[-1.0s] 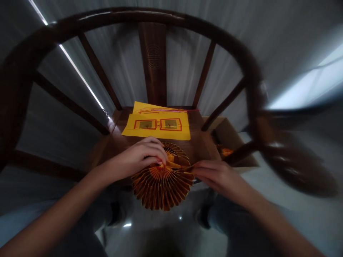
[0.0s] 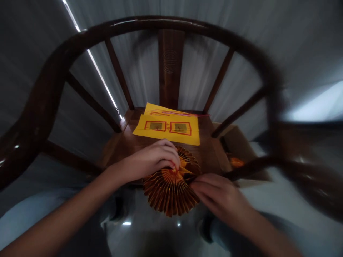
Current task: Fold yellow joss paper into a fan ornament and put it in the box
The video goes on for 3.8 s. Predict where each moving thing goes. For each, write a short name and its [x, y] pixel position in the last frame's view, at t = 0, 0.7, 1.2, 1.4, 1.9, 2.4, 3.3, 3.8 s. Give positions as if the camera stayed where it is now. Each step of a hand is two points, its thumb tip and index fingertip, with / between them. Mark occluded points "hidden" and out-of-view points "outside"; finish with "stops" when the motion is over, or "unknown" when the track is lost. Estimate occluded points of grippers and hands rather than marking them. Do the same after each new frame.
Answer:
right hand: [196, 187]/[190, 190] [190, 177]/[184, 181] [187, 176]/[177, 177] [186, 174]/[178, 177] [184, 173]/[176, 177] [184, 175]/[175, 180] [186, 176]/[176, 177] [208, 176]/[192, 178]

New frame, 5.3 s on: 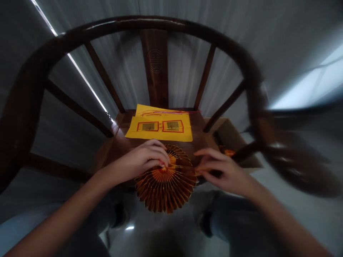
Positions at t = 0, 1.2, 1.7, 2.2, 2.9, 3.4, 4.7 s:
right hand: [202, 170]/[196, 173] [197, 165]/[199, 175] [197, 168]/[194, 171] [197, 174]/[191, 172] [190, 176]/[181, 178] [186, 181]/[178, 183] [178, 175]/[172, 180]

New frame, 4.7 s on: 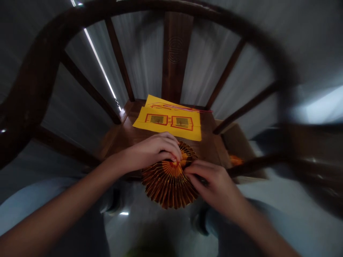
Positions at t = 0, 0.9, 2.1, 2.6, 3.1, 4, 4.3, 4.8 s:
right hand: [190, 173]/[183, 178] [184, 166]/[174, 170] [188, 165]/[177, 165] [183, 164]/[175, 167] [183, 165]/[173, 166] [182, 164]/[173, 166] [184, 166]/[175, 168] [207, 170]/[195, 172]

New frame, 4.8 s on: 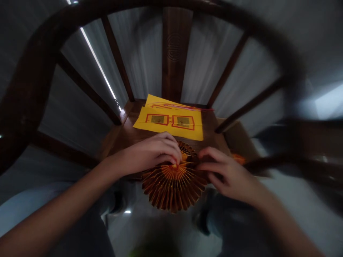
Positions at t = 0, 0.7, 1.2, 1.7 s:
pleated orange-gold paper fan ornament: [174, 177] [175, 175] [181, 162] [170, 162]
left hand: [177, 159]/[180, 165] [178, 159]/[182, 164] [181, 145]/[182, 145] [140, 138]/[153, 138]
right hand: [210, 170]/[197, 173] [209, 173]/[201, 174] [206, 151]/[197, 146] [203, 153]/[194, 147]

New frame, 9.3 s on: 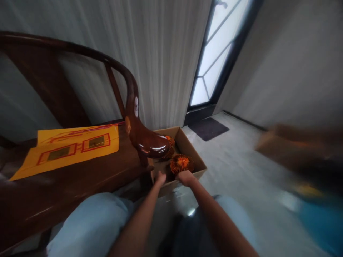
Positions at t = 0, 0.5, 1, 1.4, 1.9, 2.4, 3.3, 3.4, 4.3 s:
yellow joss paper sheet with gold squares: [79, 148] [79, 148] [79, 148] [79, 148] [79, 148] [79, 148] [82, 158] [81, 159] [75, 167]
right hand: [179, 180]/[179, 180] [175, 187]/[170, 181] [126, 253]/[122, 249] [79, 178]/[72, 172] [95, 167]/[98, 156] [97, 166]/[94, 163] [106, 149]/[107, 146] [107, 148]/[109, 145] [89, 167]/[88, 161]

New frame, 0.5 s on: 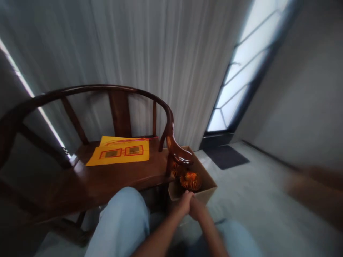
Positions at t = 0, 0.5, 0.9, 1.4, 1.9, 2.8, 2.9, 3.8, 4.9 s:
yellow joss paper sheet with gold squares: [123, 152] [123, 152] [123, 152] [123, 152] [123, 152] [123, 160] [123, 160] [117, 166] [126, 160]
right hand: [190, 204]/[185, 198] [148, 245]/[145, 243] [128, 172]/[124, 167] [131, 169]/[134, 160] [133, 168]/[131, 165] [142, 156]/[142, 154] [143, 156]/[143, 153] [128, 167]/[128, 163] [134, 157]/[137, 161]

